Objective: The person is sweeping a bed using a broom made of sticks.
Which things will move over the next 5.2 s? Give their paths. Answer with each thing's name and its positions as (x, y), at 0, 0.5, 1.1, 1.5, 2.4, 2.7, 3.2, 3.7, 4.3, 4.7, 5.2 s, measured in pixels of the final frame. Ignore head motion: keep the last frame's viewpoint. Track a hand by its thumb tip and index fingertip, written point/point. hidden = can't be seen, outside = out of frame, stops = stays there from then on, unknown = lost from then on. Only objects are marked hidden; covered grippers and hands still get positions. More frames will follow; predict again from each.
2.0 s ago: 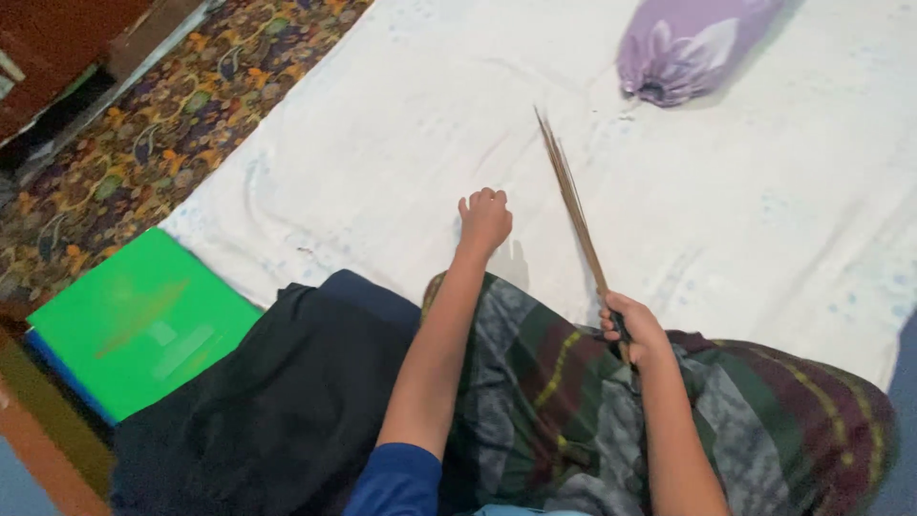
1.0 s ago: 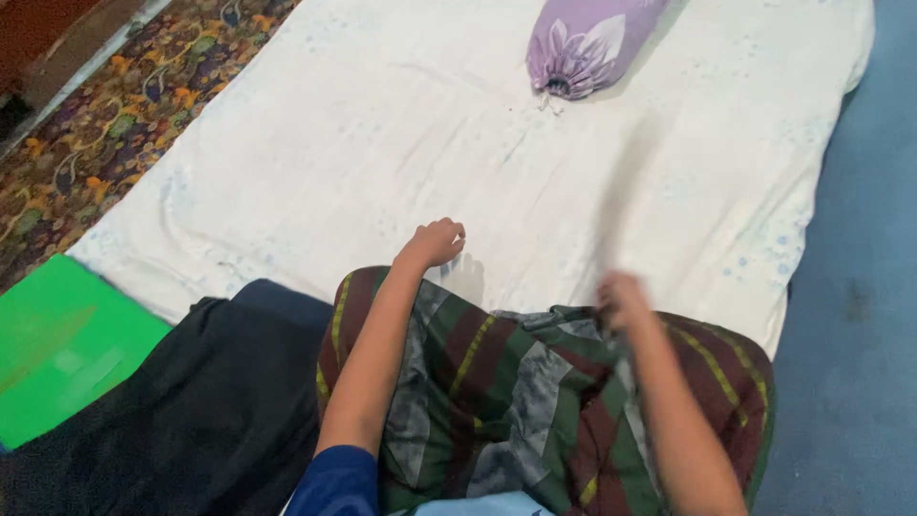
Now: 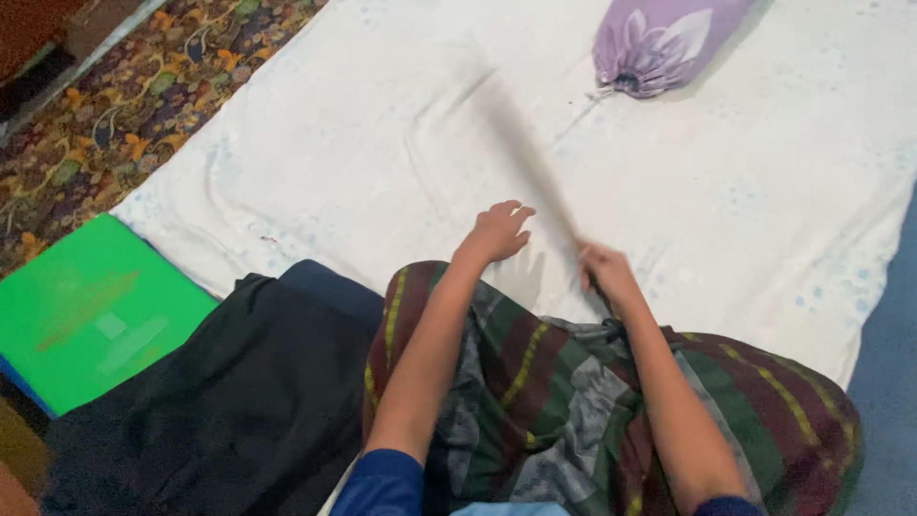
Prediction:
stick broom: (542, 183) (460, 160) (444, 136) (437, 214) (699, 249) (634, 228) (568, 236) (484, 221) (421, 216) (418, 191) (425, 175)
left hand: (528, 236)/(532, 213) (548, 227)/(553, 200) (555, 222)/(562, 197) (540, 230)/(545, 206) (524, 246)/(528, 228) (522, 248)/(525, 230) (523, 247)/(527, 229) (532, 247)/(537, 228) (546, 243)/(551, 220) (562, 235)/(567, 209) (561, 230)/(566, 204)
right hand: (575, 261)/(565, 253) (495, 217)/(489, 207) (489, 217)/(478, 207) (525, 272)/(520, 262) (660, 299)/(653, 297) (630, 294)/(627, 289) (585, 299)/(575, 288) (544, 299)/(534, 298) (488, 268)/(482, 241) (465, 239)/(459, 235) (448, 232)/(437, 226)

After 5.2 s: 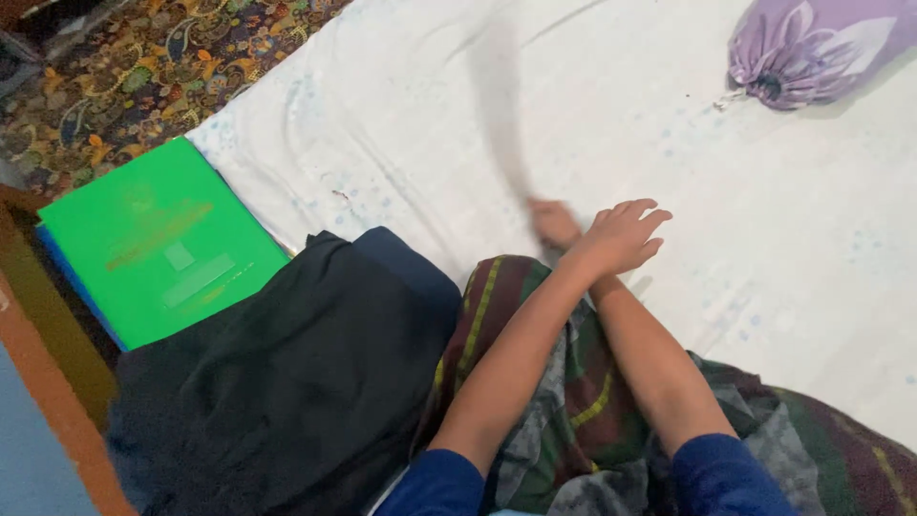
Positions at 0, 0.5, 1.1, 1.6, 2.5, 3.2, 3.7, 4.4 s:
stick broom: (509, 155) (488, 137) (432, 169) (536, 147) (477, 187) (647, 256) (758, 277) outside
left hand: (657, 246)/(669, 218) (666, 247)/(677, 217) (668, 248)/(681, 218) (672, 249)/(683, 220) (638, 244)/(648, 216) (619, 268)/(627, 246) (592, 299)/(594, 282) (609, 324)/(622, 302)
right hand: (521, 221)/(509, 211) (524, 196)/(512, 193) (499, 218)/(485, 209) (540, 210)/(527, 203) (546, 258)/(542, 238) (648, 330)/(646, 308) (771, 353)/(772, 340) outside

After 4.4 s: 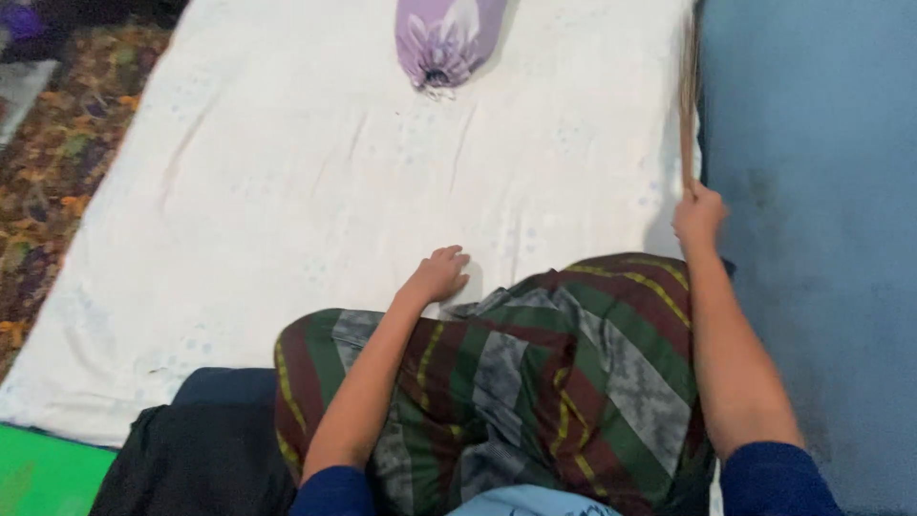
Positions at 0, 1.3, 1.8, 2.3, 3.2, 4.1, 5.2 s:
stick broom: (689, 122) (602, 161) (507, 189) (468, 198) (423, 154) (312, 215) (353, 188)
left hand: (466, 278)/(466, 257) (510, 276)/(506, 277) (485, 277)/(494, 269) (330, 275)/(330, 267) (383, 249)/(375, 231) (387, 218)/(376, 206) (397, 213)/(405, 212)
right hand: (683, 198)/(682, 183) (641, 213)/(636, 208) (583, 230)/(567, 219) (518, 239)/(510, 229) (447, 214)/(444, 203) (389, 215)/(377, 214) (422, 242)/(406, 226)

